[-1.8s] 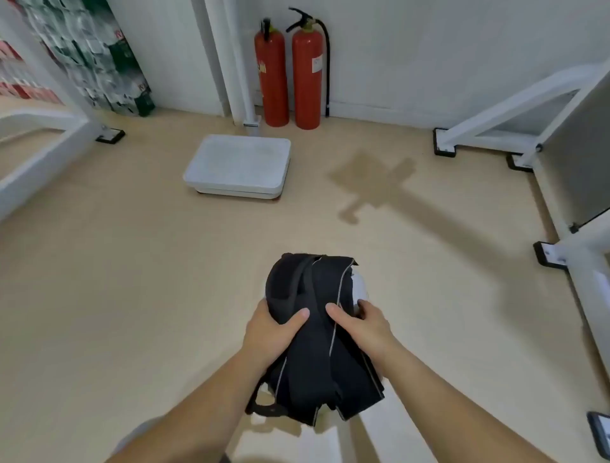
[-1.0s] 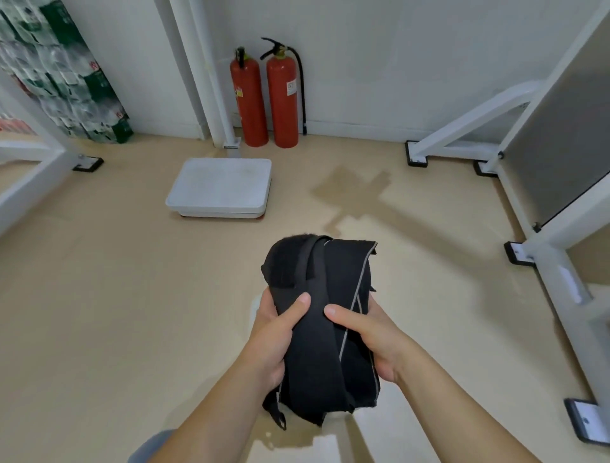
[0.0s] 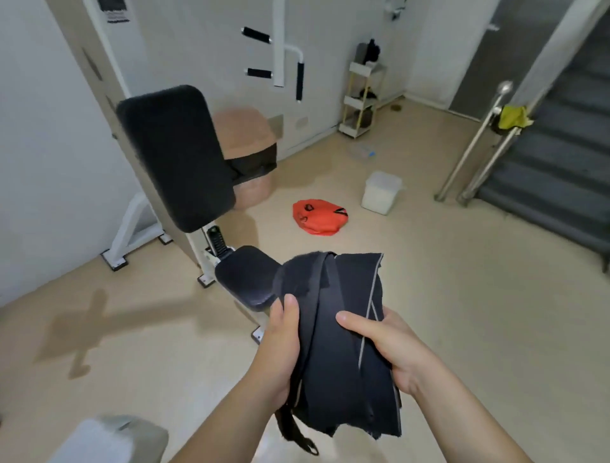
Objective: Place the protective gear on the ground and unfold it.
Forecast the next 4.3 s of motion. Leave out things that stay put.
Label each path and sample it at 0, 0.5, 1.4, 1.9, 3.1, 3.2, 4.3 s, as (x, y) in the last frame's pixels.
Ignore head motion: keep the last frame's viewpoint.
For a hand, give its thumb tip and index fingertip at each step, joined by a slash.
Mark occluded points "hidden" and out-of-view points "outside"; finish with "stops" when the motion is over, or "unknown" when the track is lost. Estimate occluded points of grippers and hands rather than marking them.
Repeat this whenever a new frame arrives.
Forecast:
bundle of black wrist wraps: (335, 342) (480, 212) (461, 76) (413, 56) (325, 87) (324, 102) (311, 168)
left hand: (292, 290)/(308, 287) (435, 220)/(430, 224) (438, 101)/(432, 106) (398, 77)/(392, 81) (319, 106)/(315, 109) (316, 119)/(313, 121) (308, 181)/(303, 186)
right hand: (338, 322)/(339, 308) (457, 230)/(460, 212) (442, 104)/(437, 96) (399, 73)/(397, 75) (324, 103)/(318, 102) (321, 115)/(315, 114) (312, 174)/(310, 176)

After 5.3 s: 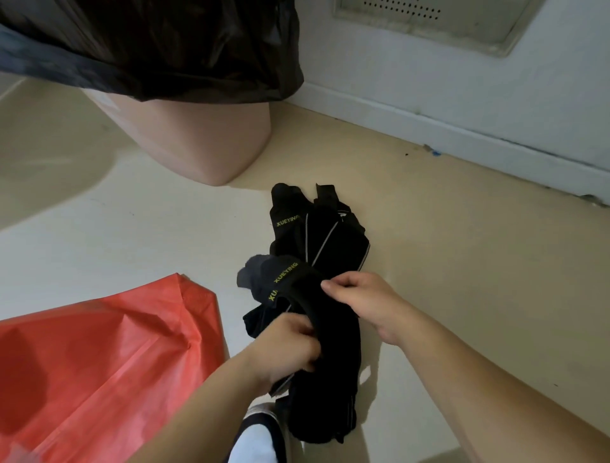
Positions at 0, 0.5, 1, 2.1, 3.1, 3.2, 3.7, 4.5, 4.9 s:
black XUEYING wrist wraps: (319, 334) (327, 352) hidden hidden hidden hidden hidden hidden hidden
left hand: (307, 357)/(332, 355) (298, 280)/(297, 296) (324, 234)/(346, 271) unknown
right hand: (319, 282)/(322, 287) (343, 288)/(335, 295) (403, 212)/(366, 223) unknown

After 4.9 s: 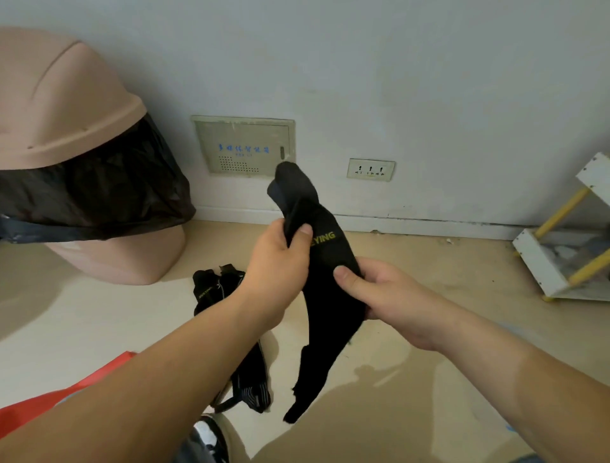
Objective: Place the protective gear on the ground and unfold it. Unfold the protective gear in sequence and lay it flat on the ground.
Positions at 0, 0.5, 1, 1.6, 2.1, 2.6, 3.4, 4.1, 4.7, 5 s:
bundle of black wrist wraps: (238, 353) (238, 353) (238, 353) (238, 353) (238, 353) (238, 353) (238, 353) (238, 353) (217, 297) (224, 309)
black XUEYING wrist wraps: (329, 286) (386, 311) (393, 304) (378, 310) (394, 315) (358, 288) stops
black wrist wraps with grey edging: (243, 358) (243, 358) (243, 358) (243, 358) (243, 358) (243, 358) (248, 328) (250, 329) (248, 325) (257, 321)
left hand: (308, 223)/(314, 223) (387, 301)/(392, 297) (390, 341)/(392, 337) (363, 366)/(364, 361) (361, 352)/(359, 353) (273, 288)/(273, 286) (248, 305)/(241, 310) (239, 307)/(229, 307) (215, 284)/(230, 294) (209, 284)/(218, 293)
right hand: (334, 266)/(322, 280) (402, 245)/(397, 248) (402, 281)/(397, 258) (361, 342)/(358, 328) (376, 350)/(376, 332) (285, 298)/(284, 290) (257, 285)/(254, 298) (250, 297)/(247, 291) (253, 297)/(240, 289) (258, 291)/(250, 286)

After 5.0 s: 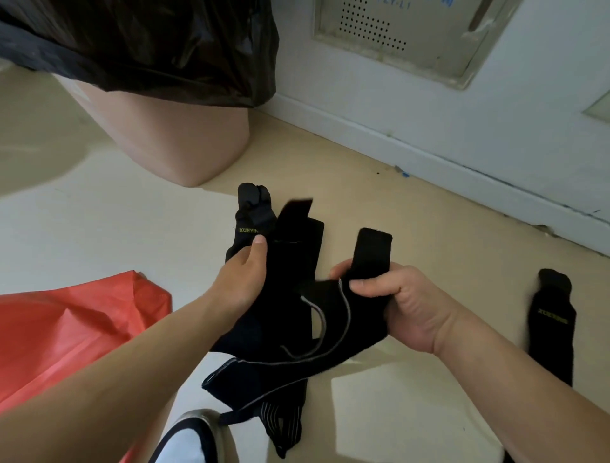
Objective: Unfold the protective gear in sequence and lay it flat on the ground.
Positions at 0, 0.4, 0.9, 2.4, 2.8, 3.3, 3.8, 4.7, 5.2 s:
bundle of black wrist wraps: (272, 282) (255, 288) stops
black wrist wraps with grey edging: (324, 344) (345, 346) (341, 349) (335, 353) (344, 353) (339, 340) (376, 312) (424, 344) (516, 352)
left hand: (260, 232)/(271, 246) (340, 254)/(356, 286) (340, 297)/(350, 277) (333, 270)/(349, 285) (353, 293)/(351, 289) (339, 269)/(342, 261) (373, 306)/(379, 310) (405, 377)/(408, 371) (461, 404)/(467, 400)
right hand: (348, 292)/(335, 276) (360, 270)/(353, 272) (356, 284)/(350, 281) (354, 268)/(352, 278) (350, 255)/(352, 258) (337, 257)/(328, 256) (387, 245)/(374, 245) (446, 279)/(433, 267) (530, 288)/(532, 270)

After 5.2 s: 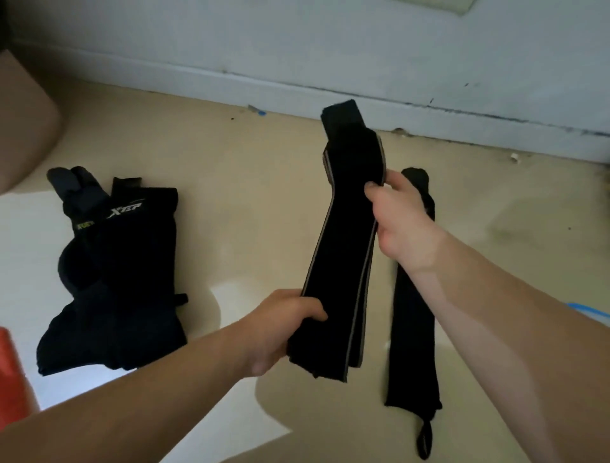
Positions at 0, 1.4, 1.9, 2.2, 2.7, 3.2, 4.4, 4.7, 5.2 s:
black wrist wraps with grey edging: (343, 253) (383, 307) (357, 262) stops
black XTEP wrist wraps: (145, 272) (145, 272) (145, 272) (145, 272) (142, 292) (154, 284) (182, 303) (185, 298) (215, 297)
left hand: (319, 319)/(332, 312) (323, 345)/(322, 336) (307, 330)/(309, 319) (221, 306)/(224, 296) (88, 246)/(86, 237) (144, 304)/(126, 315) (164, 274)/(166, 266) (152, 260)/(138, 262) (105, 232)/(112, 247)
right hand: (367, 189)/(369, 171) (362, 346)/(363, 284) (338, 319)/(333, 276) (238, 289)/(249, 260) (146, 252)/(146, 262) (131, 240)/(156, 261) (175, 281)/(159, 285) (191, 272)/(201, 252) (221, 263)/(203, 263)

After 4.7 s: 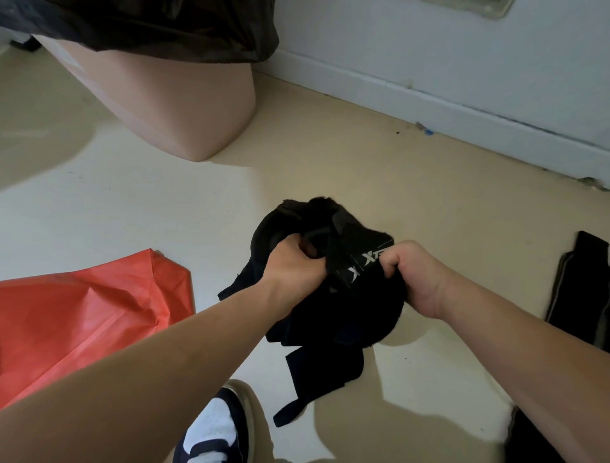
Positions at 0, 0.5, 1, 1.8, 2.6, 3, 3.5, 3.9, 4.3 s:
bundle of black wrist wraps: (276, 253) (297, 263) (288, 255) stops
black XTEP wrist wraps: (360, 301) (378, 307) (419, 308) (394, 311) (387, 332) (369, 328) (358, 335) (364, 327) (393, 303)
left hand: (337, 255)/(323, 253) (309, 221)/(307, 234) (389, 255)/(399, 279) (336, 283)/(341, 289) (370, 286)/(376, 300) (357, 279)/(373, 284) (341, 270)/(354, 272) (342, 229)/(356, 260) (398, 246)/(420, 281)
right hand: (390, 282)/(391, 264) (406, 279)/(380, 272) (413, 243)/(393, 264) (435, 261)/(414, 257) (390, 267)/(385, 269) (372, 265)/(364, 267) (360, 277)/(351, 272) (376, 268)/(363, 279) (430, 245)/(411, 251)

